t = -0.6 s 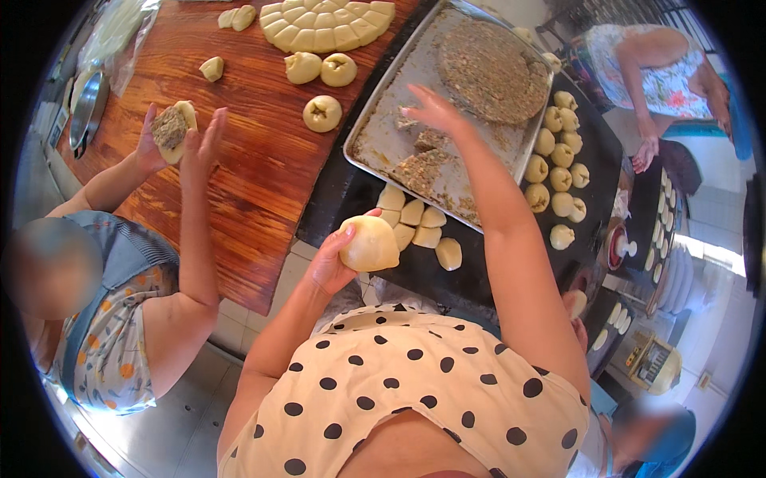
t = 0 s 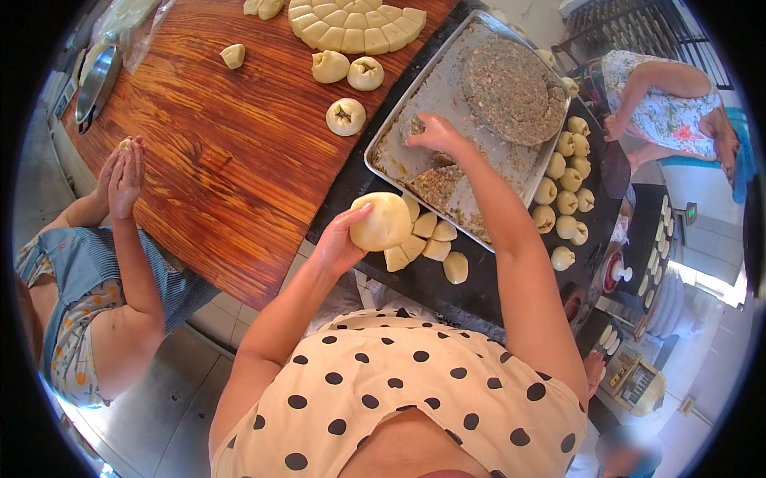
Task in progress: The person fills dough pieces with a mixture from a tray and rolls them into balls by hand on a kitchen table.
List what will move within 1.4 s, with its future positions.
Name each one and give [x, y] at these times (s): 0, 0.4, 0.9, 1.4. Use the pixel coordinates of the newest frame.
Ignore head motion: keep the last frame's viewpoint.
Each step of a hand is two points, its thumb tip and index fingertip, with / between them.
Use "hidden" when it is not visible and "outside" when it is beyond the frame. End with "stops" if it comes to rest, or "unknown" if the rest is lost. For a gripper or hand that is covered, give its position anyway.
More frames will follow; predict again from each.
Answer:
flattened dough piece: [381, 221] [399, 174] [458, 184] [503, 211]
lump of meat filling: [418, 127] [418, 151] [463, 173] [512, 209]
left hand: [367, 203]/[382, 200] [376, 138]/[414, 148] [454, 152]/[464, 155] [508, 188]/[517, 188]
right hand: [408, 143]/[419, 118] [414, 170]/[421, 129] [498, 180]/[515, 152] [532, 203]/[521, 183]

